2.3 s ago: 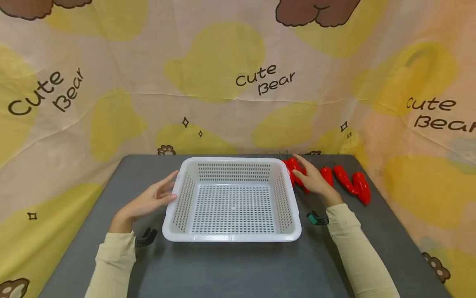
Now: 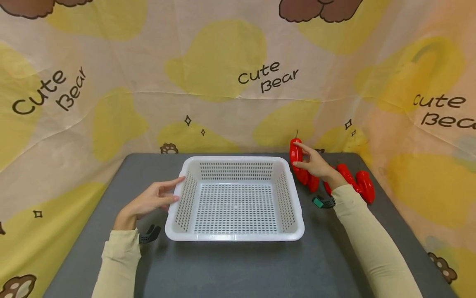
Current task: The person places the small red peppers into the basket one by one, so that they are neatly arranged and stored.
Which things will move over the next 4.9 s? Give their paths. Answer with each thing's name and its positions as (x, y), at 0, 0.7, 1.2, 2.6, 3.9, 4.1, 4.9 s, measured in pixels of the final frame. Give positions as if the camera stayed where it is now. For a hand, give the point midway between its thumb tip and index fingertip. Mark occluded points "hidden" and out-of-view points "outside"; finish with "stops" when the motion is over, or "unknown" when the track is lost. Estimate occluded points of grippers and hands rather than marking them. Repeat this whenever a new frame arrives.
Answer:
slender red pepper: (296, 156) (272, 139) (248, 142) (207, 188) (199, 204) stops
right hand: (291, 153) (269, 139) (244, 141) (199, 188) (199, 203) stops

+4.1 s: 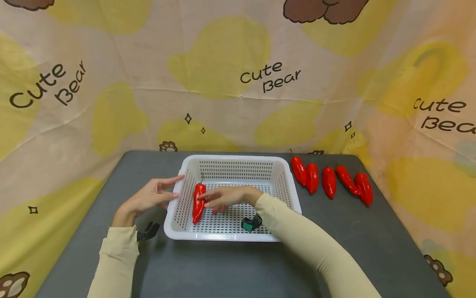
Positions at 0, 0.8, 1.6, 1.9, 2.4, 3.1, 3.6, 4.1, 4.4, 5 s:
glossy red pepper: (299, 171) (299, 171) (299, 171) (299, 171) (299, 171) (299, 171) (303, 171) (304, 168) (305, 162) (300, 152)
right hand: (199, 204) (199, 204) (211, 171) (244, 150) (286, 139) (295, 154) (293, 167) (297, 162) (299, 157) (288, 145)

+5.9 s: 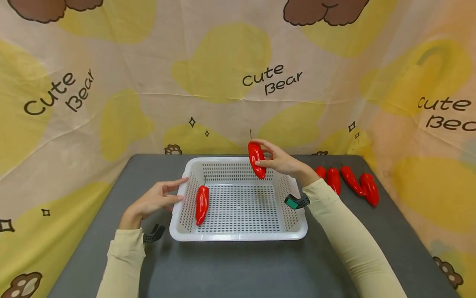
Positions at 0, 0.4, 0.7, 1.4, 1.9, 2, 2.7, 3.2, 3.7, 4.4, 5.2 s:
glossy red pepper: (257, 160) (236, 160) (228, 163) (222, 181) (223, 191) (222, 193) (218, 208) (215, 209) stops
right hand: (251, 152) (230, 152) (222, 155) (215, 174) (214, 185) (214, 187) (213, 200) (211, 200) (210, 200) (209, 199) (213, 191)

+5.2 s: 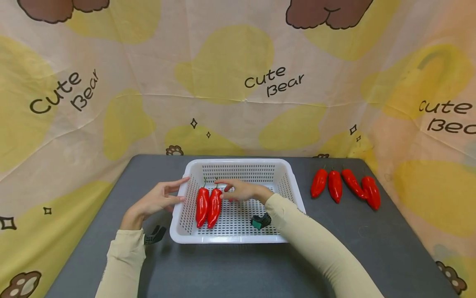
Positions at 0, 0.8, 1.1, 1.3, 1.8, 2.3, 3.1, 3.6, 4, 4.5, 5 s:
right hand: (214, 192) (219, 178) (221, 176) (222, 175) (224, 171) (230, 158) (291, 149) (314, 168) (318, 177) (313, 177) (311, 176)

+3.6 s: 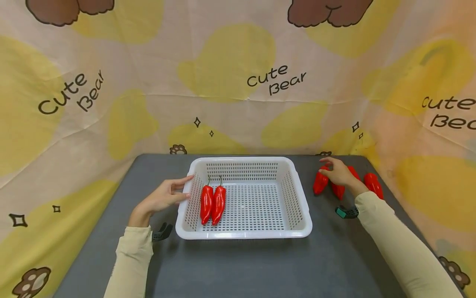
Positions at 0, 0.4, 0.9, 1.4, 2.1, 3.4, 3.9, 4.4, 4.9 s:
plump red pepper: (321, 181) (320, 181) (319, 180) (317, 180) (309, 160) (242, 156) (233, 169) (231, 184) (234, 192)
right hand: (317, 165) (321, 174) (315, 174) (313, 174) (305, 155) (239, 152) (230, 166) (227, 180) (228, 186)

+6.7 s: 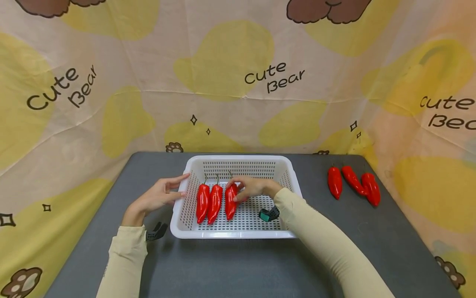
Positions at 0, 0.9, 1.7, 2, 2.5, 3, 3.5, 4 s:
right hand: (227, 196) (225, 194) (233, 165) (247, 158) (279, 149) (303, 153) (322, 161) (330, 172)

